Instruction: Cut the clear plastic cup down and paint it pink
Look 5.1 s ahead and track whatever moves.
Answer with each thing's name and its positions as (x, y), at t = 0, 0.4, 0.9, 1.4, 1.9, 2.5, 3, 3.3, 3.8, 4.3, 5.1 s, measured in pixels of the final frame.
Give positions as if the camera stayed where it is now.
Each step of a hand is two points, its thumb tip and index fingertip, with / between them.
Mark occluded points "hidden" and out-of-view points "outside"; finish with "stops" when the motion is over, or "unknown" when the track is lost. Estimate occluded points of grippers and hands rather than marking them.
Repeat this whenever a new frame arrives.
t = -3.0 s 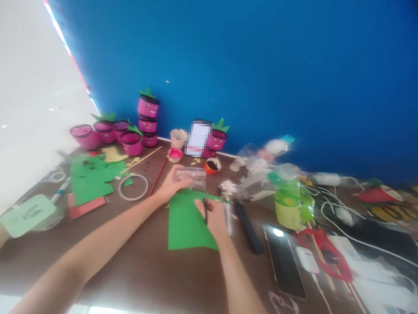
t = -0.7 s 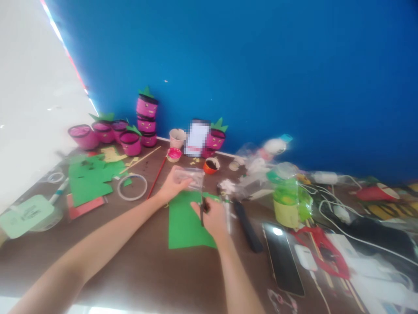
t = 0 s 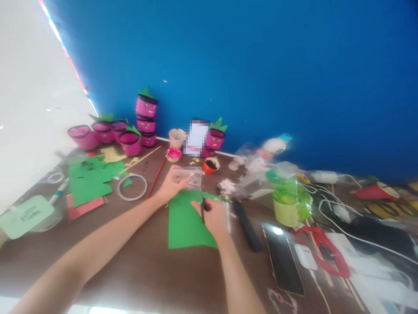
black-handled scissors: (202, 203) (203, 204) (205, 204) (205, 203) (204, 202) (205, 202) (206, 203) (206, 202) (206, 203) (204, 202) (211, 200)
left hand: (191, 179)/(182, 171) (192, 180)/(182, 172) (194, 184)/(183, 174) (195, 183)/(183, 174) (193, 182)/(182, 173) (194, 183)/(182, 174) (195, 186)/(184, 175) (195, 185)/(183, 175) (195, 187)/(184, 175) (189, 180)/(184, 171) (193, 187)/(187, 174)
right hand: (192, 202)/(205, 213) (193, 203)/(204, 213) (195, 201)/(204, 214) (195, 202)/(205, 212) (195, 200)/(209, 211) (196, 199)/(208, 213) (196, 200)/(207, 211) (196, 200)/(208, 210) (196, 200)/(207, 212) (195, 200)/(210, 212) (203, 196)/(209, 210)

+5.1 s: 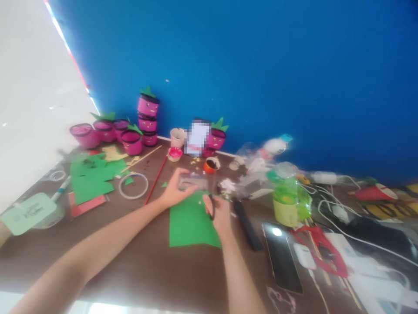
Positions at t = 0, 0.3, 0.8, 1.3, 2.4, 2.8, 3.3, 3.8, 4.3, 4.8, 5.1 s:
black-handled scissors: (212, 199) (213, 198) (207, 201) (205, 203) (204, 203) (204, 203) (206, 204) (206, 203) (206, 203) (206, 202) (210, 200)
left hand: (194, 186)/(188, 173) (192, 182)/(186, 172) (193, 184)/(187, 172) (190, 181)/(184, 171) (190, 179)/(183, 170) (189, 178)/(182, 170) (193, 184)/(186, 173) stops
right hand: (204, 195)/(209, 209) (204, 195)/(207, 205) (196, 202)/(207, 211) (195, 203)/(203, 211) (195, 200)/(208, 211) (195, 200)/(208, 213) (196, 201)/(205, 216) (196, 200)/(206, 214) (196, 200)/(208, 212) (198, 199)/(210, 212) (203, 194)/(208, 212)

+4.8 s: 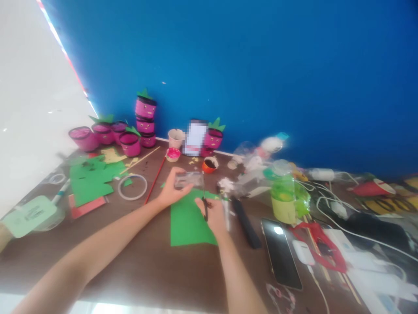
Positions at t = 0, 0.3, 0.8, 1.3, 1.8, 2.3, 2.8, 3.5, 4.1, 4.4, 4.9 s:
clear plastic cup: (189, 180) (190, 182) (187, 178) (173, 167) (172, 167) (172, 166) (172, 166) (172, 166) (172, 168) (172, 166) (173, 162)
black-handled scissors: (204, 201) (208, 199) (214, 196) (209, 194) (208, 195) (208, 195) (207, 195) (206, 194) stops
left hand: (191, 185)/(184, 173) (192, 186)/(186, 174) (191, 180)/(182, 162) (179, 179)/(174, 148) (175, 172)/(176, 153) (175, 171)/(178, 159) (174, 170)/(177, 158) (173, 170)/(173, 154) (177, 172)/(177, 157) (177, 173)/(175, 151) (180, 167)/(177, 152)
right hand: (196, 198)/(208, 211) (201, 194)/(207, 211) (208, 191)/(207, 200) (202, 194)/(201, 202) (202, 193)/(201, 201) (201, 193)/(201, 202) (200, 193)/(201, 203) (198, 194)/(200, 203) stops

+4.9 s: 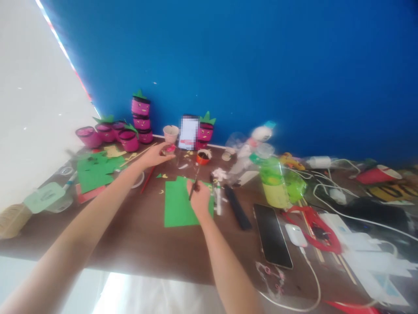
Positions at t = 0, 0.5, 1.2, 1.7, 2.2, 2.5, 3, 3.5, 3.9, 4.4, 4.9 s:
clear plastic cup: (168, 154) (167, 153) (167, 153) (179, 158) (187, 169) (185, 163) (185, 161) (184, 160) (185, 163) (185, 164) (183, 160)
black-handled scissors: (195, 182) (193, 183) (193, 183) (200, 181) (208, 182) (206, 181) (200, 181) stops
left hand: (174, 157)/(172, 145) (172, 161)/(173, 146) (173, 161)/(173, 146) (176, 156)/(177, 153) (184, 173)/(181, 166) (181, 170)/(176, 158) (181, 171)/(177, 153) (179, 169)/(176, 153) (180, 172)/(177, 154) (180, 173)/(177, 155) (178, 169)/(176, 154)
right hand: (188, 181)/(191, 190) (187, 181)/(189, 190) (187, 181)/(190, 191) (194, 178)/(193, 183) (199, 175)/(197, 179) (198, 176)/(196, 188) (193, 178)/(197, 189) (194, 179)/(198, 192) (191, 181)/(193, 195) (191, 182)/(197, 197) (190, 181)/(199, 196)

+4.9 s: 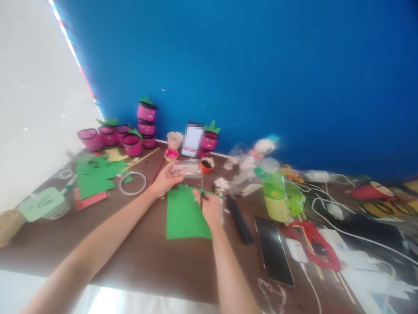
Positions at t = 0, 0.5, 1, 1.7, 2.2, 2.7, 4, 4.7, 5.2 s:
clear plastic cup: (187, 168) (187, 168) (170, 164) (168, 166) (169, 169) (163, 163) (170, 180) (179, 179) (149, 202)
black-handled scissors: (202, 193) (204, 193) (209, 192) (208, 194) (208, 195) (204, 193) (174, 198) stops
left hand: (182, 179)/(180, 161) (182, 179)/(179, 161) (177, 170)/(175, 149) (169, 177)/(160, 148) (173, 177)/(166, 157) (170, 170)/(151, 145) (163, 171)/(177, 175) (169, 177)/(174, 174) (144, 191)/(164, 198)
right hand: (193, 191)/(202, 206) (200, 189)/(200, 204) (203, 187)/(201, 199) (201, 187)/(200, 200) (198, 189)/(207, 187) (195, 192)/(201, 192) (190, 189)/(193, 183) (186, 181)/(195, 174) (159, 176)/(154, 177)

